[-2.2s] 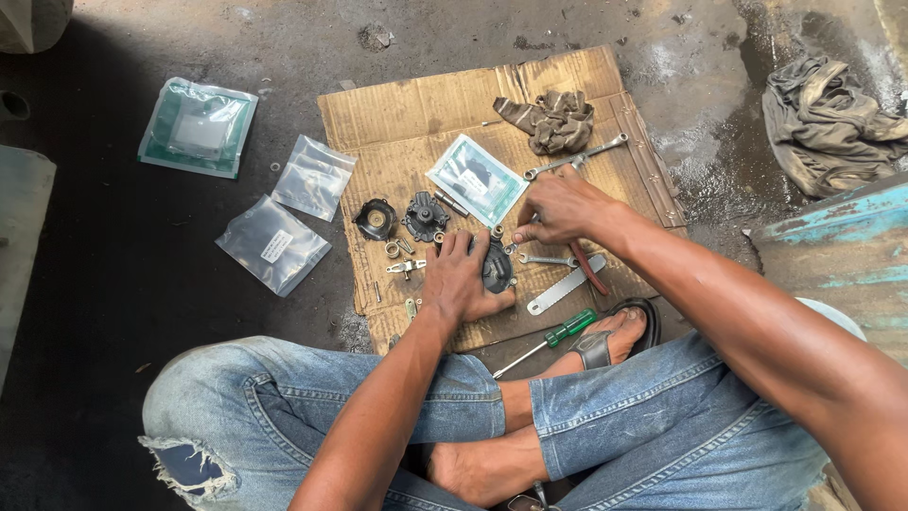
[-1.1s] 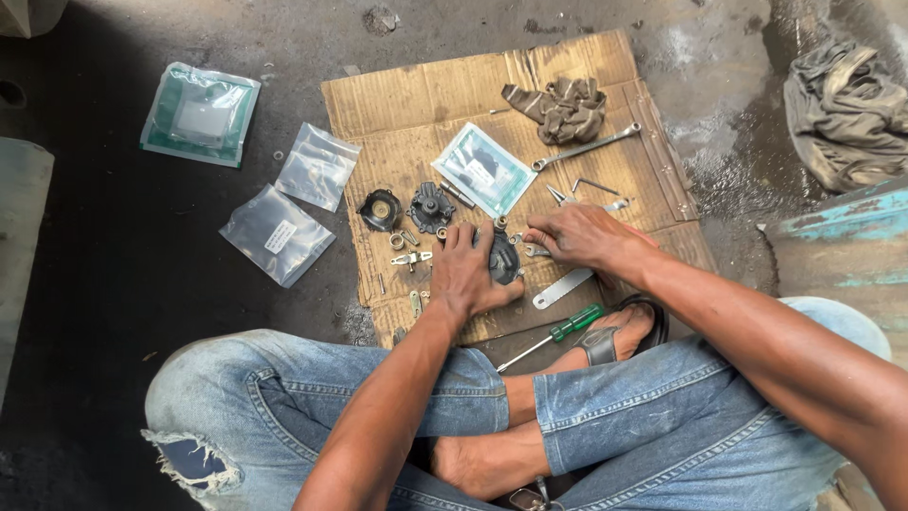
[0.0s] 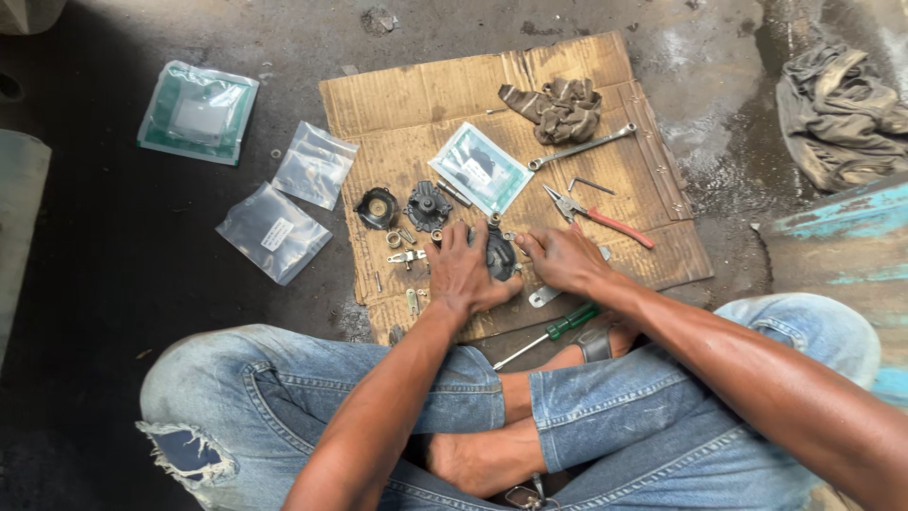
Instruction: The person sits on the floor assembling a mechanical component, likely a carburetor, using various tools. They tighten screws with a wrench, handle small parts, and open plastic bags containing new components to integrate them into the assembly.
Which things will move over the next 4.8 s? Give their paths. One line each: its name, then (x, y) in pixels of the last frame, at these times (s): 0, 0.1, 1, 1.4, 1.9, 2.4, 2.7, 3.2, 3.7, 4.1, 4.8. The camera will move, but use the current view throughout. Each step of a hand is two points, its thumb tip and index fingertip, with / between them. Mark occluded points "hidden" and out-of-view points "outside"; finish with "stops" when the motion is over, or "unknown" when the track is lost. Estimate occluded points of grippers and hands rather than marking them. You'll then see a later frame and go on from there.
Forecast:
long steel ring spanner: (560, 253) (566, 254) (570, 288) (558, 247) (561, 243) (563, 246) (565, 246) (558, 240) (567, 233) stops
left hand: (518, 283)/(481, 221) (516, 283)/(478, 221) (508, 298)/(466, 213) (509, 293)/(456, 217) (509, 291)/(457, 217) (513, 290)/(459, 212) stops
right hand: (517, 239)/(527, 246) (524, 225)/(537, 242) (510, 257)/(521, 268) (510, 251)/(518, 247) (507, 249)/(528, 252) (510, 249)/(520, 247) (510, 243)/(512, 244) (517, 240)/(501, 202) (526, 235)/(512, 204) (517, 243)/(502, 206) (519, 235)/(507, 204)

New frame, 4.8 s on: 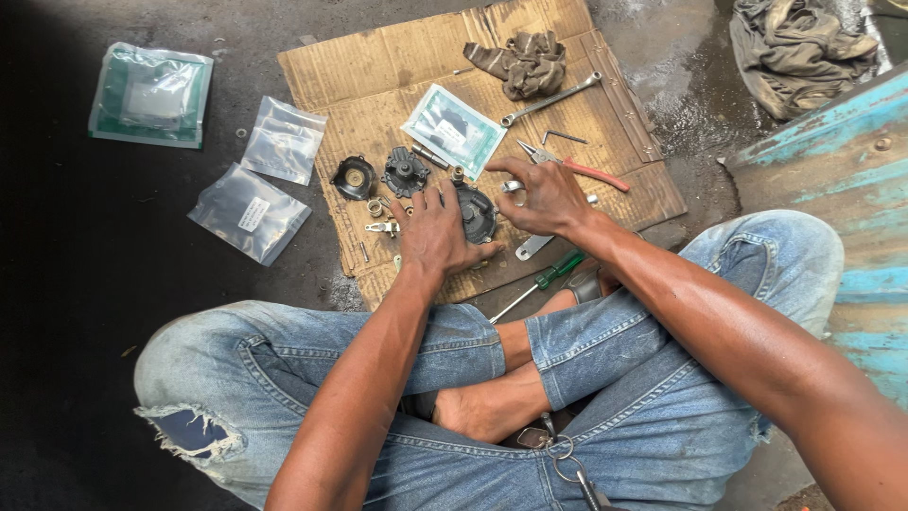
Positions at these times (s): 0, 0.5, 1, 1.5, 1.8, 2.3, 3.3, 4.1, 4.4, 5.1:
long steel ring spanner: (546, 193) (547, 192) (554, 192) (544, 158) (553, 187) (546, 253) (554, 183) (548, 253) (546, 169) (548, 184)
right hand: (499, 196)/(484, 166) (504, 200)/(492, 180) (502, 199)/(512, 177) (502, 200)/(509, 197) (502, 203)/(507, 201) (498, 193)/(500, 217) (504, 207)/(512, 207) (492, 196)/(495, 224) (496, 201)/(505, 202) (504, 209)/(507, 202)

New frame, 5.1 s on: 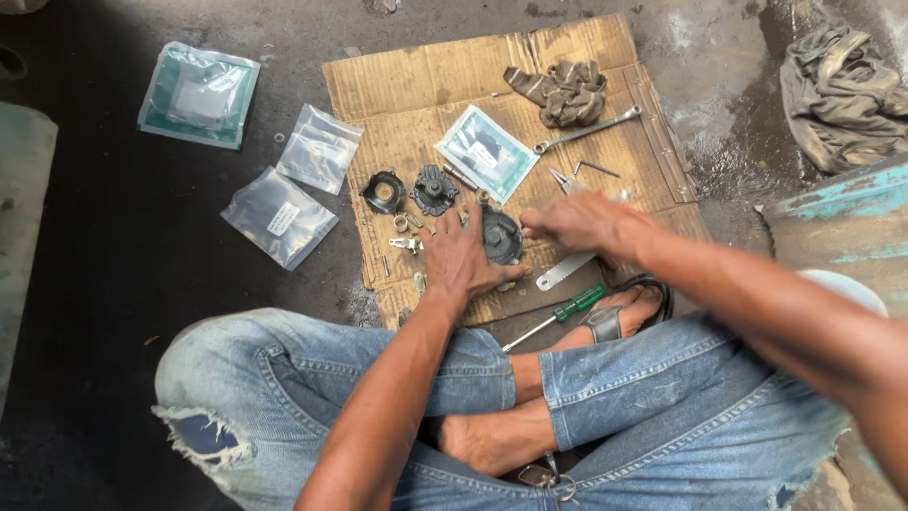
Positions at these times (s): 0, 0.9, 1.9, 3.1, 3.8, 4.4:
long steel ring spanner: (575, 213) (587, 249) (620, 182) stops
left hand: (529, 276)/(471, 204) (519, 274)/(466, 210) (508, 278)/(460, 207) stops
right hand: (527, 233)/(531, 226) (512, 228)/(524, 233) (550, 234)/(556, 232) (551, 220)/(555, 236) (521, 227)/(522, 222) (519, 234)/(523, 234)

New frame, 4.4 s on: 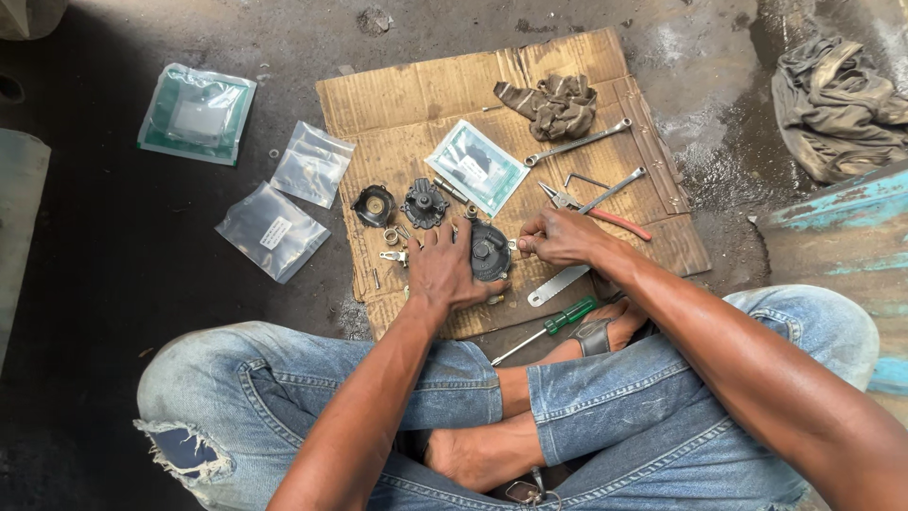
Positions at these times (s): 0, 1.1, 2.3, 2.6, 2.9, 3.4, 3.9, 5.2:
right hand: (513, 246)/(518, 246) (510, 240)/(514, 265) (518, 245)/(519, 235) (517, 245)/(526, 248) (498, 240)/(517, 253) (496, 234)/(522, 260) (501, 232)/(506, 262) (504, 242)/(509, 241)

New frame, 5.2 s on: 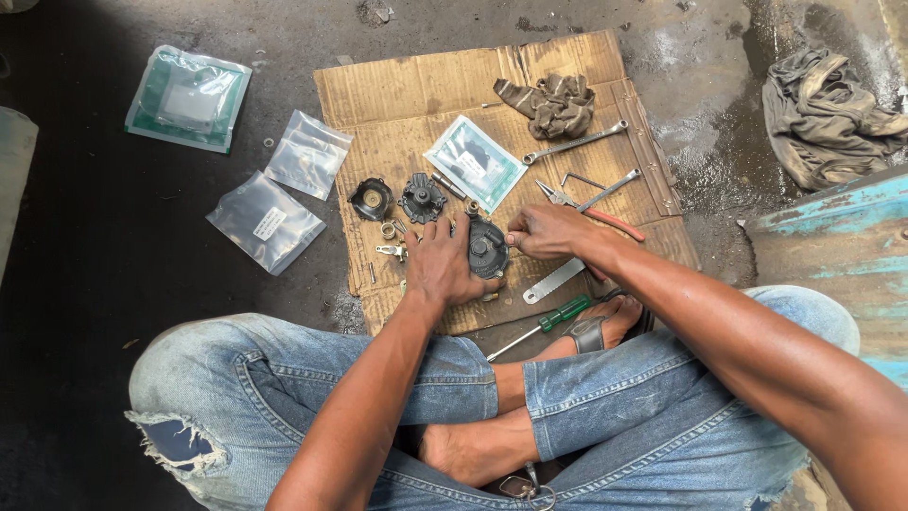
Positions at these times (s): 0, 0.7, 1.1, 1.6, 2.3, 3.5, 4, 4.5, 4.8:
dark round carburetor body: (482, 250) (482, 248) (482, 249) (462, 220) (496, 236) (474, 231) stops
small open-end wrench: (528, 237) (526, 241) (526, 242) (526, 227) (547, 217) (518, 253) stops
left hand: (499, 288)/(461, 221) (501, 289)/(460, 218) (502, 289)/(459, 219) (493, 228)/(428, 224) (490, 287)/(473, 207) (470, 269)/(469, 262) (474, 262)/(462, 259) (475, 261)/(461, 210) (474, 259)/(460, 211)
right hand: (499, 239)/(503, 238) (515, 241)/(514, 236) (508, 233)/(512, 233) (508, 214)/(515, 234) (518, 208)/(520, 217) (498, 244)/(513, 243) (492, 240)/(508, 237) (500, 243)/(514, 235) (497, 239)/(504, 235)

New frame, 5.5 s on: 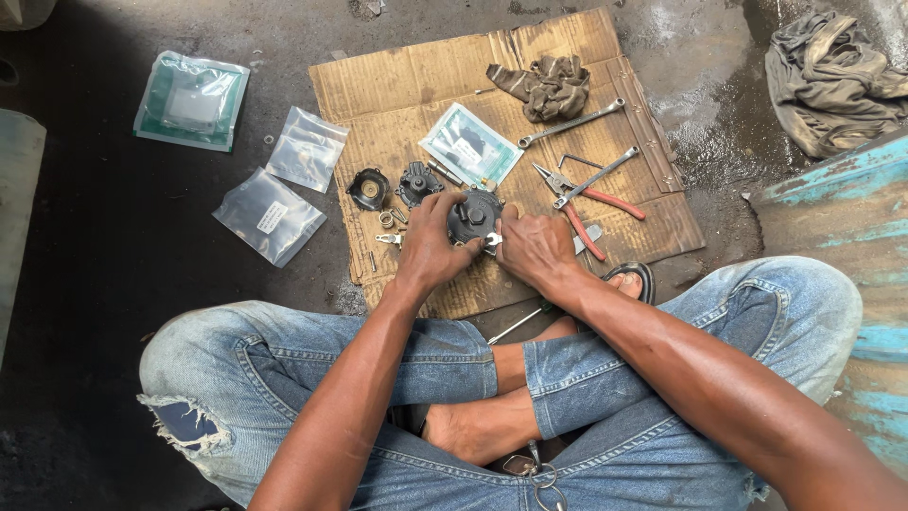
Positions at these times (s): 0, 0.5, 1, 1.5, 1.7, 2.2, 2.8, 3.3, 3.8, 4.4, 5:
small open-end wrench: (512, 241) (518, 235) (516, 250) (536, 214) (529, 222) (524, 210) (528, 246) (488, 189) (505, 183) (503, 184) (526, 208)
left hand: (479, 246)/(460, 200) (482, 258)/(457, 195) (485, 257)/(460, 196) (487, 255)/(462, 194) (487, 256)/(462, 197) (489, 258)/(464, 199) (490, 257)/(464, 196) (476, 269)/(462, 196) stops
right hand: (499, 220)/(512, 223) (503, 222)/(518, 232) (505, 229)/(514, 223) (517, 211)/(521, 212) (515, 226)/(518, 224) (512, 223)/(512, 210) (538, 272)/(533, 252) (450, 189)/(454, 193) (470, 174)/(481, 191) (467, 176)/(477, 194) (512, 208)/(519, 186)

